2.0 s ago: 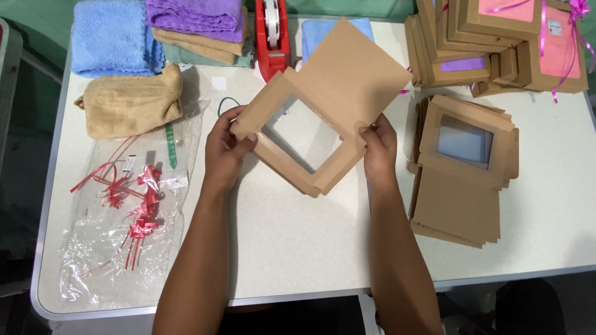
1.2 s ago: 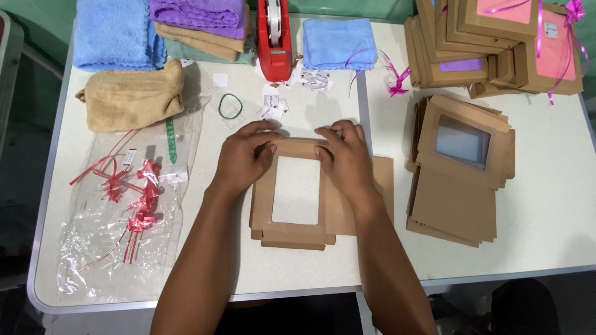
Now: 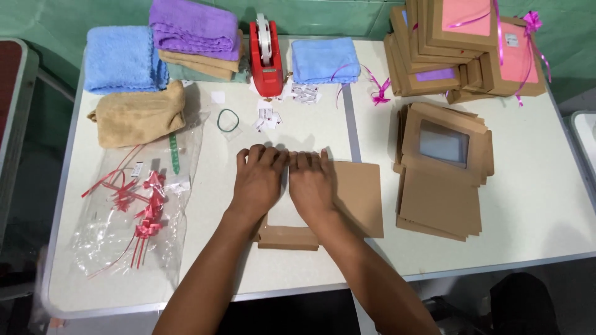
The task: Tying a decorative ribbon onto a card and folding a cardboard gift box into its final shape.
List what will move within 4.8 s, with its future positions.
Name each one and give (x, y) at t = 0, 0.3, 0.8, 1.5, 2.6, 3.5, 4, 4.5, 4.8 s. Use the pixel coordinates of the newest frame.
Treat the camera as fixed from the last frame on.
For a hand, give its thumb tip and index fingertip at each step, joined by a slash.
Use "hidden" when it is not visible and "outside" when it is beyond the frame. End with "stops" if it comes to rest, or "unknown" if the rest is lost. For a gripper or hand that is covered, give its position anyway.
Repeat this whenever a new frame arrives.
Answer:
left hand: (276, 169)/(284, 155) (278, 177)/(284, 157) (279, 179)/(283, 157) (280, 179)/(282, 157) (282, 177)/(278, 156) (267, 166)/(259, 138) (268, 166)/(263, 140) (267, 162)/(263, 156) (268, 168)/(266, 163)
right hand: (300, 167)/(294, 155) (297, 169)/(291, 154) (303, 171)/(296, 157) (299, 173)/(293, 159) (300, 167)/(296, 158) (285, 171)/(280, 158) (278, 174)/(282, 151) stops

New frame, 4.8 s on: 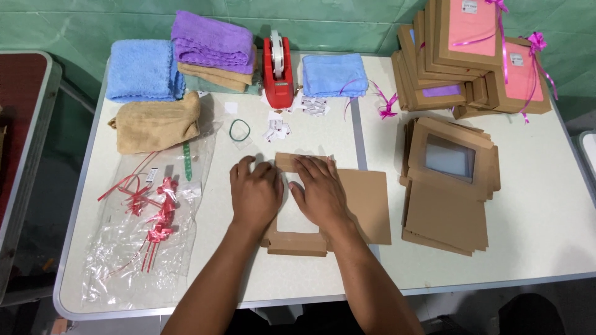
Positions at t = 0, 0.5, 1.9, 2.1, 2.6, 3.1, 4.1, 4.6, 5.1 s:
left hand: (276, 177)/(275, 172) (263, 170)/(266, 164) (265, 174)/(265, 153) (264, 176)/(270, 147) (266, 177)/(279, 160) (265, 173)/(270, 155) (273, 181)/(284, 165) (286, 183)/(293, 169) (281, 186)/(290, 167)
right hand: (290, 183)/(294, 161) (327, 172)/(327, 153) (311, 172)/(315, 153) (308, 172)/(317, 148) (314, 170)/(318, 147) (316, 168)/(312, 156) (316, 174)/(308, 162) (310, 175)/(297, 163) (318, 175)/(307, 164)

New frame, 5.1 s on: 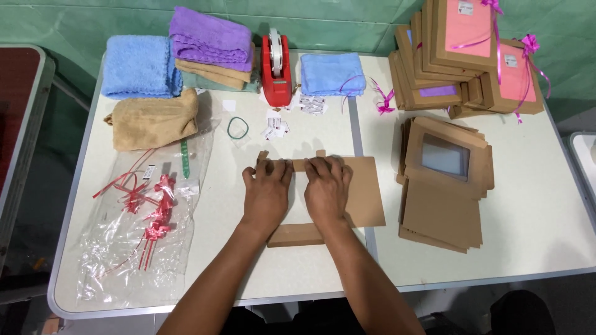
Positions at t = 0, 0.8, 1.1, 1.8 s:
flat brown cardboard gift box with window: (322, 194) (322, 195) (322, 194) (300, 211)
left hand: (279, 185)/(288, 166) (286, 181)/(285, 172) (282, 183)/(290, 166) (257, 163)/(261, 149)
right hand: (316, 174)/(305, 163) (310, 176)/(303, 164) (313, 172)/(306, 160) (322, 173)/(316, 171)

